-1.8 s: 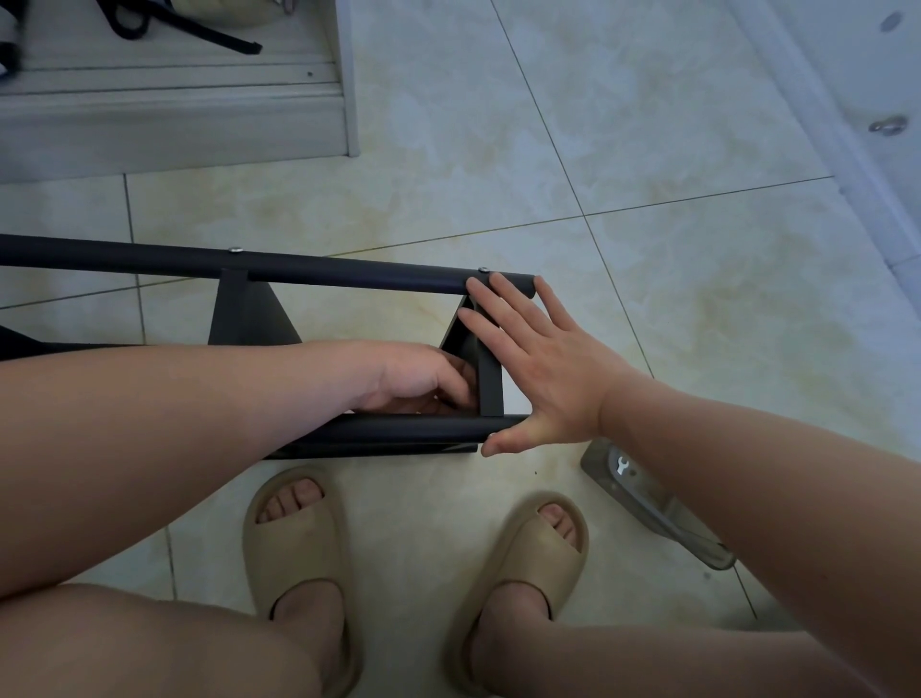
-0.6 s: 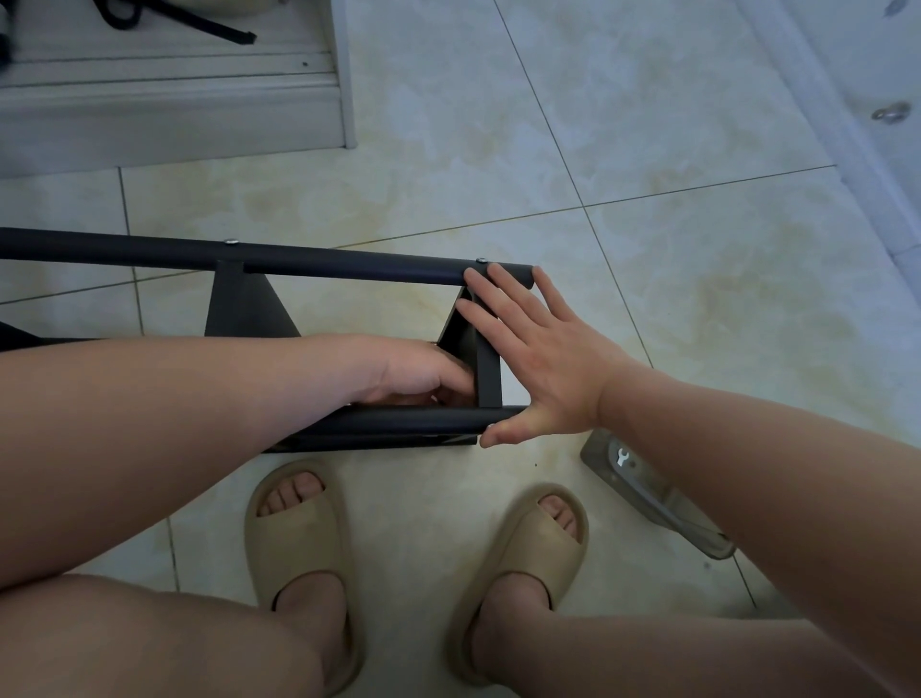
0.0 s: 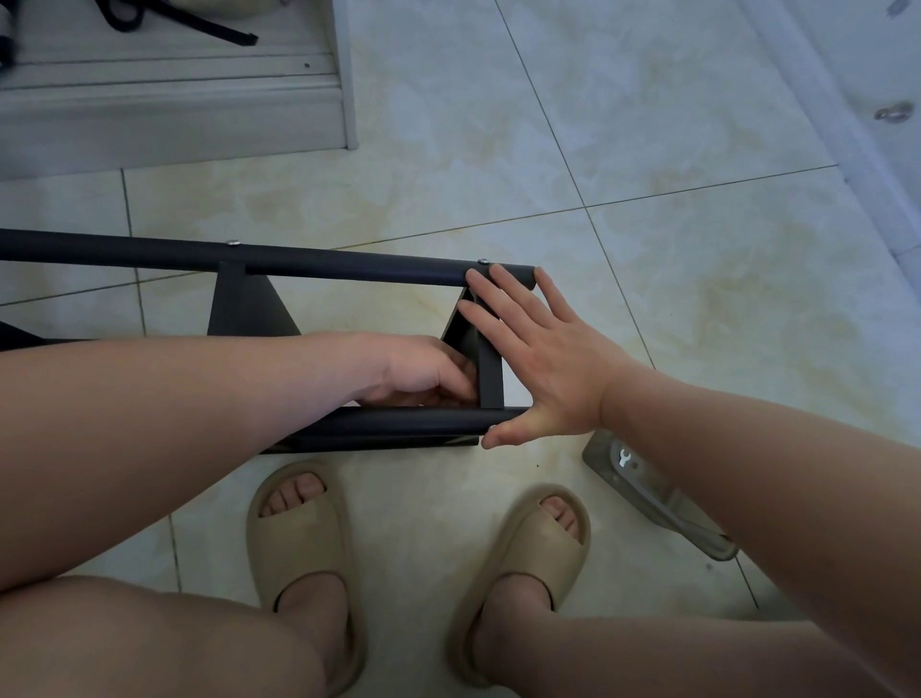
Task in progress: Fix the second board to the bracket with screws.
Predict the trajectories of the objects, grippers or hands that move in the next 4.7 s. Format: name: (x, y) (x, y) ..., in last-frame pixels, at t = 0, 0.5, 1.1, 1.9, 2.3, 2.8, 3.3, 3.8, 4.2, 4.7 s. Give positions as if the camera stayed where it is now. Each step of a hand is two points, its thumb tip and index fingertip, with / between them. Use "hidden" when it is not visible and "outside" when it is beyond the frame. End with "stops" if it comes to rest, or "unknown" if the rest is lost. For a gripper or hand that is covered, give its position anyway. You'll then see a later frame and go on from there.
black metal shelf rack: (250, 327) (251, 327) (250, 325) (249, 326) (248, 325) (248, 324) (251, 323) (256, 345) (277, 378) (296, 362)
left hand: (466, 406)/(474, 400) (475, 406)/(487, 412) (469, 406)/(484, 394) (469, 407)/(488, 398) (465, 404)/(486, 400) (472, 407)/(476, 408) (449, 406)/(473, 398) (356, 466)/(313, 436) (363, 332)/(317, 324) (358, 233)/(345, 219)
right hand: (475, 434)/(468, 298) (474, 435)/(467, 297) (474, 435)/(467, 298) (474, 434)/(467, 298) (474, 433)/(467, 297) (474, 433)/(467, 297) (476, 434)/(467, 298) (465, 434)/(458, 322) (460, 403)/(473, 273) (421, 268)/(443, 190)

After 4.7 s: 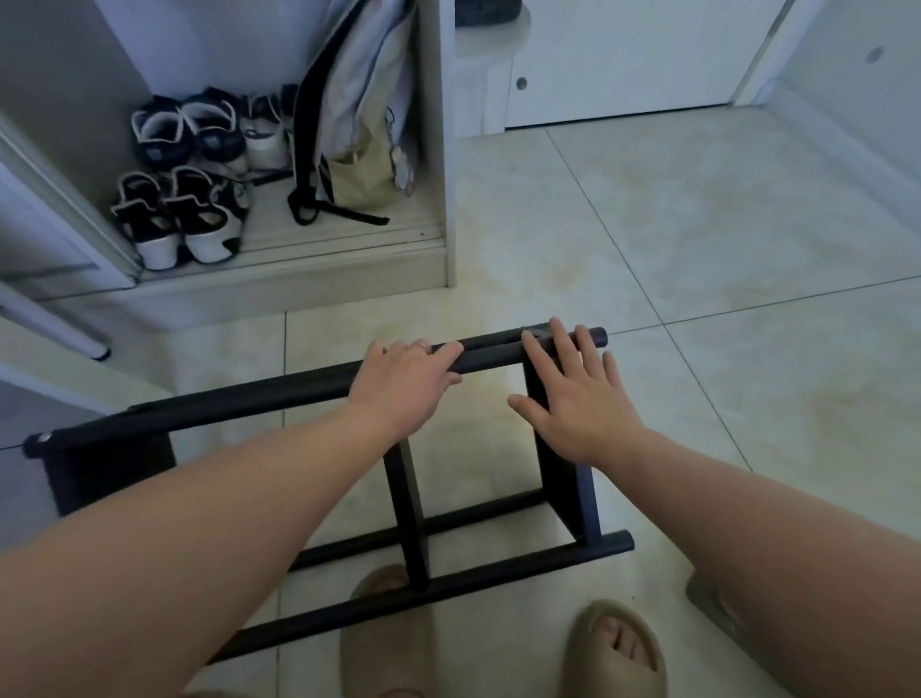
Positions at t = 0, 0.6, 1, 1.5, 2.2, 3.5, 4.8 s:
black metal shelf rack: (399, 468) (390, 470) (383, 417) (383, 417) (383, 417) (383, 417) (373, 427)
silver screw: hidden hidden hidden hidden hidden (682, 543) (578, 518)
left hand: (460, 365)/(451, 354) (447, 353)/(441, 329) (537, 425)/(533, 375) (762, 588)/(765, 515) (737, 573)/(732, 567) (571, 451)/(560, 455) (571, 483)/(558, 500)
right hand: (510, 393)/(528, 330) (479, 359)/(495, 322) (598, 418)/(607, 361) (818, 592)/(820, 524) (734, 603)/(728, 580) (687, 529)/(697, 523) (579, 536)/(588, 535)

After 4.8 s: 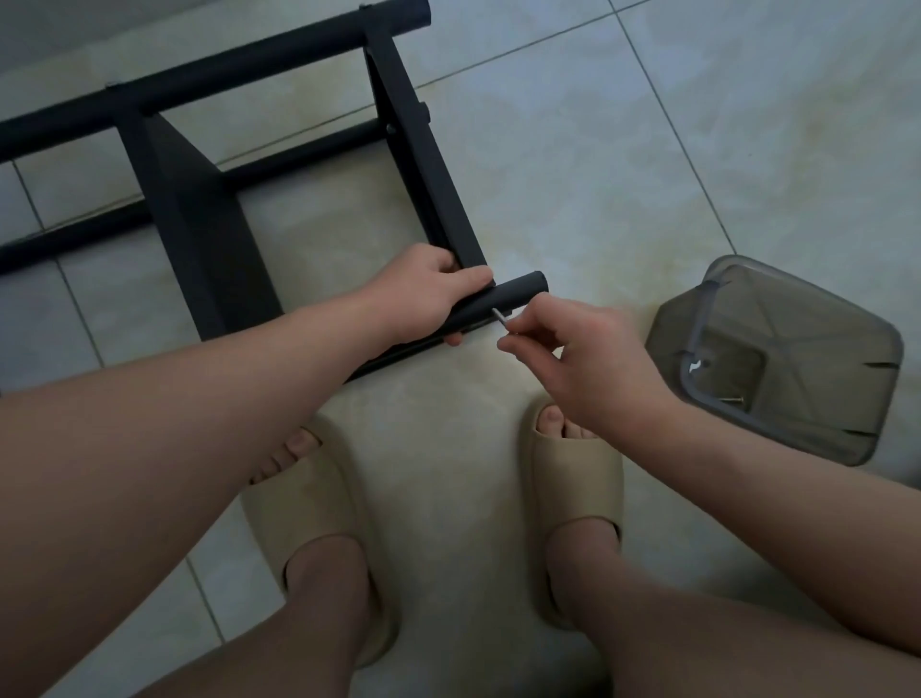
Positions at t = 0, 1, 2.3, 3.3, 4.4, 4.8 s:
black metal shelf rack: (216, 252) (216, 259) (214, 260) (217, 259) (203, 250) (206, 207)
silver screw: (501, 317) (490, 322) (495, 319) (493, 319) (471, 292) (462, 282)
left hand: (489, 271)/(475, 298) (482, 270)/(471, 305) (474, 270)/(464, 305) (475, 269)/(459, 304) (462, 250)/(446, 280) (461, 192)/(431, 160)
right hand: (503, 340)/(516, 336) (496, 327)/(505, 335) (501, 333)/(509, 330) (502, 337)/(507, 342) (470, 296)/(518, 286) (549, 319)/(559, 273)

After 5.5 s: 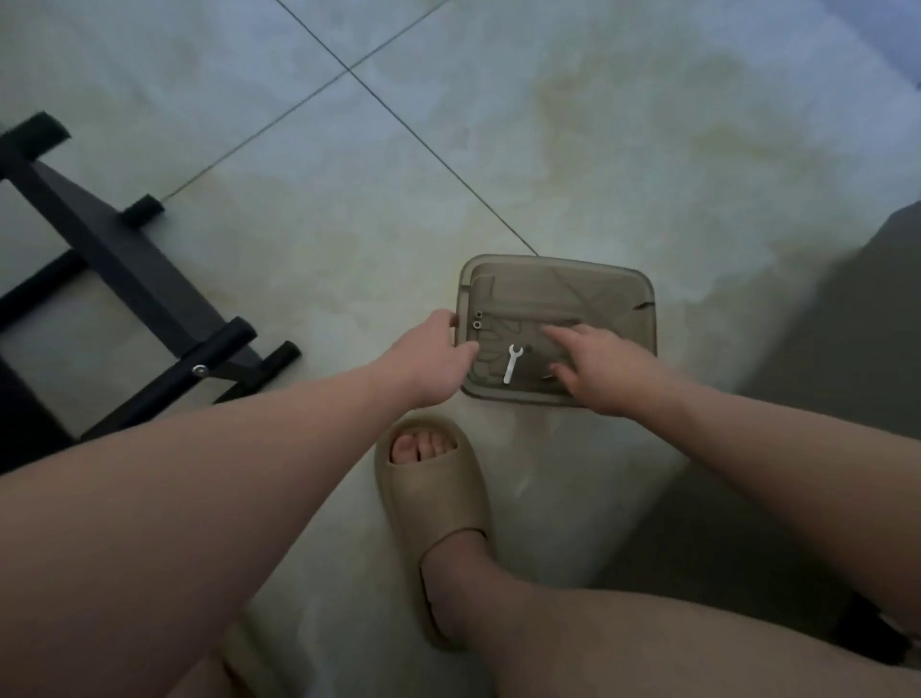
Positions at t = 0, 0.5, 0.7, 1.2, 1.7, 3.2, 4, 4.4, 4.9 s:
black metal shelf rack: (58, 338) (58, 338) (58, 338) (58, 338) (58, 338) (35, 424) stops
small silver nut: (476, 325) (473, 311) (472, 305) (468, 288) (171, 325) hidden hidden hidden hidden
left hand: (474, 340)/(455, 320) (461, 342)/(471, 327) (461, 341)/(471, 327) (390, 250)/(410, 294) (133, 279)/(178, 302) (202, 396)/(215, 392) (208, 400)/(217, 402) (209, 399)/(231, 393) (213, 401)/(229, 393)
right hand: (551, 364)/(545, 326) (480, 344)/(475, 331) (486, 340)/(477, 334) (469, 297)/(458, 286) (123, 286)/(98, 271) (197, 427)/(119, 317) stops

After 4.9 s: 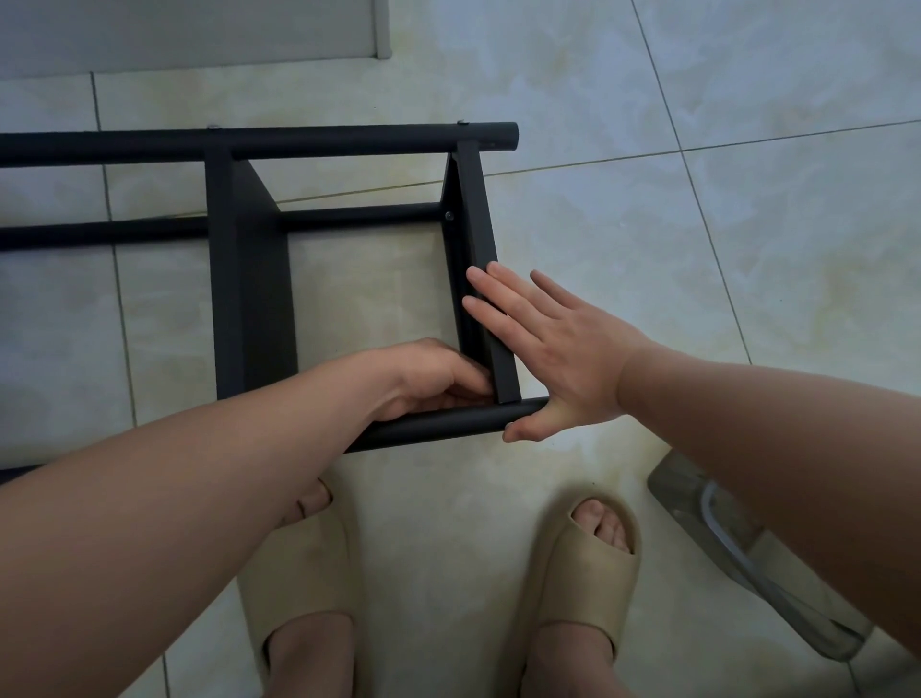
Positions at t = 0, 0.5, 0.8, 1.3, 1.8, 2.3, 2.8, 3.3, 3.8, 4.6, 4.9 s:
right hand: (498, 430)/(473, 291) (497, 428)/(474, 288) (493, 428)/(479, 289) (486, 434)/(480, 292) (475, 436)/(480, 293) stops

